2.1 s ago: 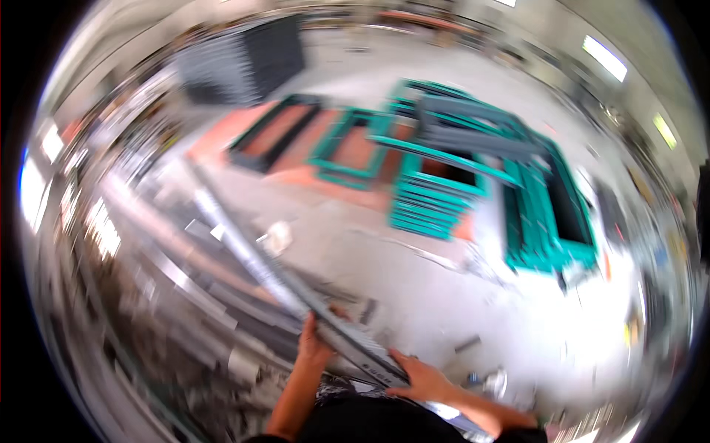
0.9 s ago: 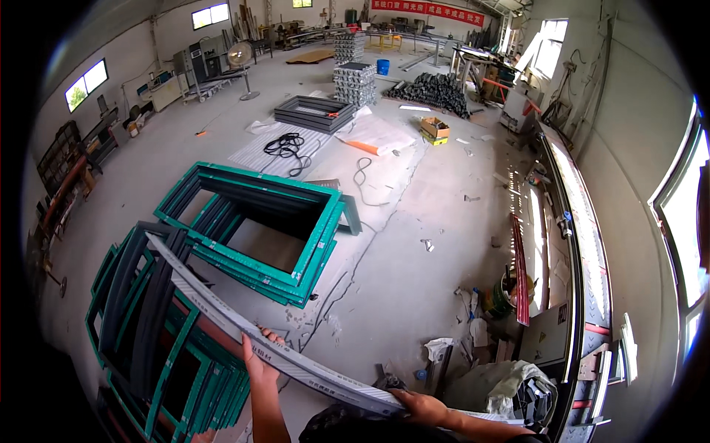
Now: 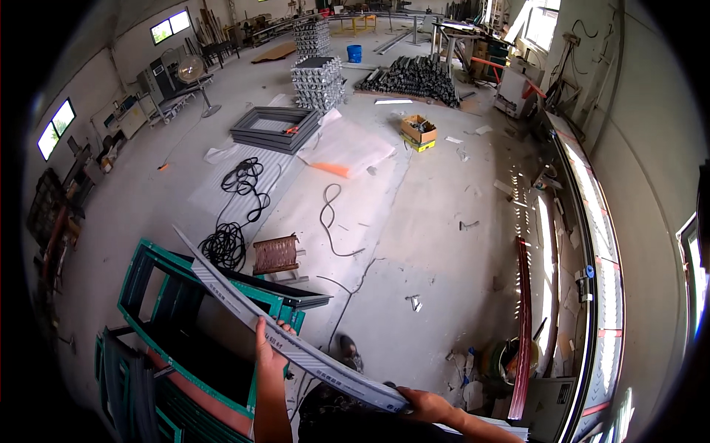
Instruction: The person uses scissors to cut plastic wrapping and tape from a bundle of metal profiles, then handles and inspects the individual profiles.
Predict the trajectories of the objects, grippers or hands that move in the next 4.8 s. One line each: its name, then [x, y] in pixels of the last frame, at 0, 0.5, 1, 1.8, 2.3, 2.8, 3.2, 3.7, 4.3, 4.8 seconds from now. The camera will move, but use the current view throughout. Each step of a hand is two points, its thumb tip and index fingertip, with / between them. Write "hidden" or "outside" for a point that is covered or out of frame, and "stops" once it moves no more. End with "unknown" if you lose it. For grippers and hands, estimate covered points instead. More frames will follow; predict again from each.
bundle of film-covered metal profiles: [316, 363] [331, 226] [338, 154] [349, 93] [343, 74] [345, 59] [349, 50] [349, 54] [357, 45] [362, 41]
left hand: [260, 318]/[274, 320] [298, 181]/[306, 190] [309, 128]/[316, 133] [335, 76]/[337, 79] [322, 68]/[325, 69] [334, 51]/[335, 53] [337, 41]/[339, 43] [341, 51]/[342, 52] [357, 41]/[359, 43] [363, 37]/[363, 38]
right hand: [400, 416]/[397, 391] [392, 265]/[395, 249] [391, 159]/[392, 164] [375, 92]/[379, 100] [369, 66]/[370, 75] [363, 52]/[365, 59] [366, 44]/[368, 51] [365, 48]/[369, 55] [361, 41]/[365, 46] [368, 36]/[370, 40]

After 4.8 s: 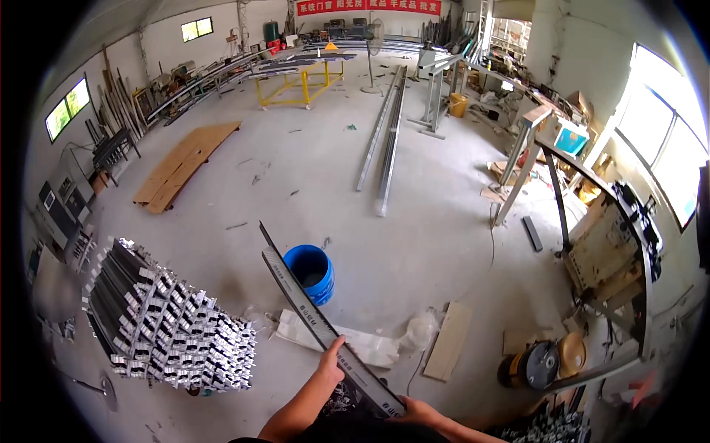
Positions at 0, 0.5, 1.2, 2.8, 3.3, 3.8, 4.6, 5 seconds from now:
bundle of film-covered metal profiles: [344, 357] [379, 303] [419, 221] [386, 160] [380, 156] [374, 152] [374, 152] hidden
left hand: [342, 338]/[345, 342] [365, 249]/[369, 253] [345, 194]/[350, 197] [308, 135]/[307, 136] [299, 121]/[298, 124] [316, 114]/[316, 116] [343, 139]/[346, 143] [362, 159]/[364, 162]
right hand: [386, 422]/[393, 402] [417, 318]/[413, 308] [415, 192]/[420, 201] [376, 135]/[385, 138] [372, 134]/[384, 135] [327, 152]/[328, 159] [283, 172]/[281, 174] [309, 195]/[309, 198]

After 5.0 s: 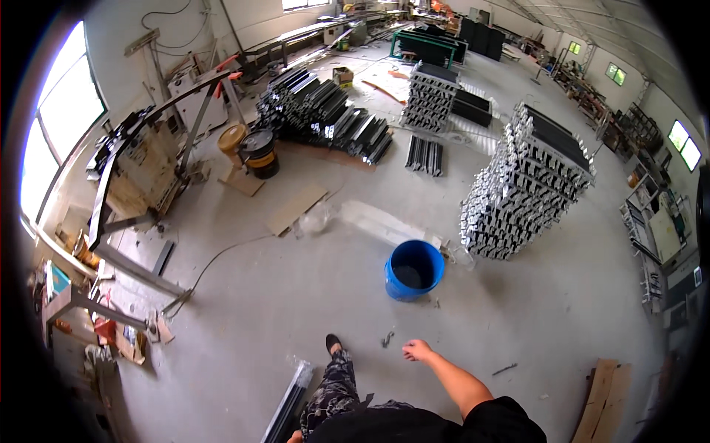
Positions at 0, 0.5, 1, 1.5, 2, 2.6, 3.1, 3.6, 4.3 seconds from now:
left hand: [306, 426]/[303, 426] [279, 265]/[280, 266] [308, 216]/[308, 219] [337, 167]/[337, 170] [361, 120]/[361, 123] [358, 109]/[359, 111] [360, 91]/[360, 94] [357, 84]/[357, 86] [351, 70]/[351, 72]
right hand: [400, 350]/[400, 350] [420, 351]/[420, 355] [421, 187]/[421, 189] [424, 169]/[424, 171] [434, 180]/[434, 182] [420, 77]/[419, 79] [416, 84]/[416, 85] [414, 103]/[415, 104] [392, 57]/[392, 58]

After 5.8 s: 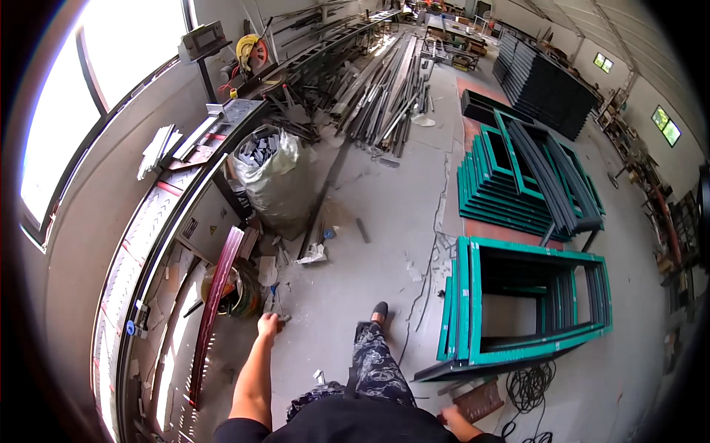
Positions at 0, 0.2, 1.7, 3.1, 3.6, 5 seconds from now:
long dark gray metal profile: [339, 161] [339, 161] [339, 161] [339, 161] [339, 162] [350, 133]
long gray metal profile: [337, 161] [337, 161] [337, 161] [337, 161] [337, 163] [343, 140]
left hand: [279, 322]/[280, 323] [299, 296]/[301, 298] [306, 123]/[302, 126] [294, 109]/[291, 116] [310, 132]/[307, 134] [329, 129]/[324, 137]
right hand: [441, 409]/[438, 411] [434, 364]/[436, 368] [365, 112]/[364, 114] [335, 144]/[334, 147] [321, 175]/[325, 179] [339, 133]/[339, 139]

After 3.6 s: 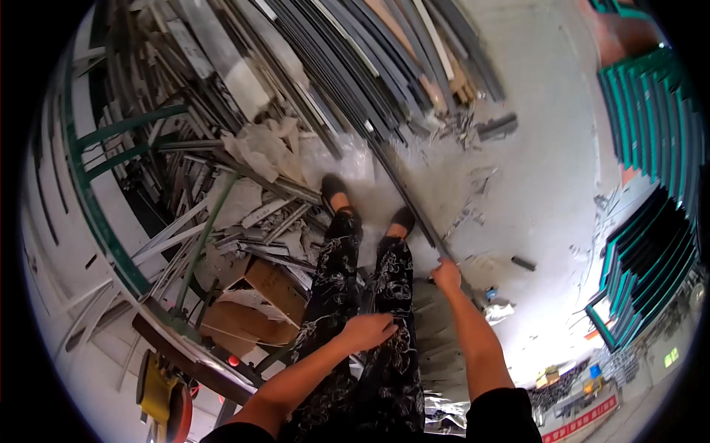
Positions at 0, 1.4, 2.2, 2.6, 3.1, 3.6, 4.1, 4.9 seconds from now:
long dark gray metal profile: [372, 144] [363, 114] [286, 52] [328, 29] outside outside hidden hidden
long gray metal profile: [367, 144] [350, 124] [255, 106] [232, 114] [238, 126] [193, 90] [207, 30] outside
left hand: [394, 332]/[386, 327] [377, 248]/[381, 250] [344, 208]/[353, 200] [288, 216]/[288, 224] [274, 197]/[278, 207] [268, 168]/[273, 179] [286, 104]/[293, 123] [360, 309]/[359, 304]
right hand: [434, 271]/[439, 260] [435, 262]/[433, 247] [402, 276]/[399, 278] [424, 265]/[437, 264] outside [357, 368]/[381, 331] [458, 357]/[479, 338] [449, 141]/[458, 134]

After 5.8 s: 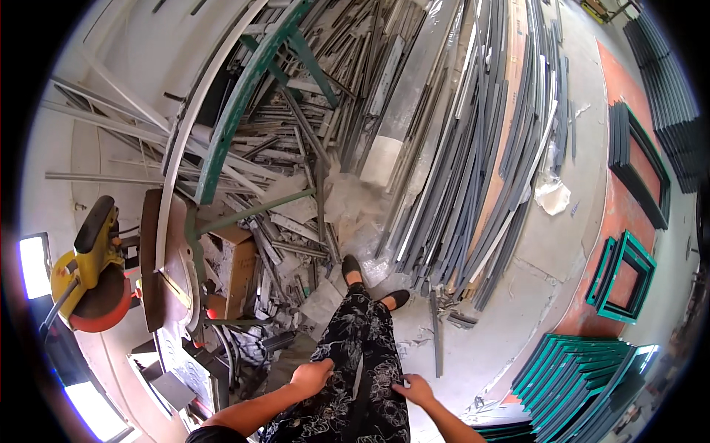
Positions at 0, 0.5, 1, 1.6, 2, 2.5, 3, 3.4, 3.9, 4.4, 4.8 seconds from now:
left hand: [331, 376]/[328, 370] [344, 403]/[339, 399] [339, 388]/[336, 389] [336, 380]/[339, 380] [332, 353]/[335, 353] [320, 326]/[316, 337] [344, 285]/[342, 286] [384, 220]/[371, 225] [403, 166]/[392, 172] [381, 87]/[375, 98] [376, 55]/[371, 69]
right hand: [393, 388]/[401, 379] [405, 375]/[411, 375] [368, 405]/[378, 403] [362, 384]/[371, 386] [356, 363]/[368, 363] [347, 323]/[354, 319] [391, 266]/[396, 267] [441, 219]/[442, 226] [465, 183]/[462, 191] [443, 129]/[449, 139] [459, 60]/[461, 73]

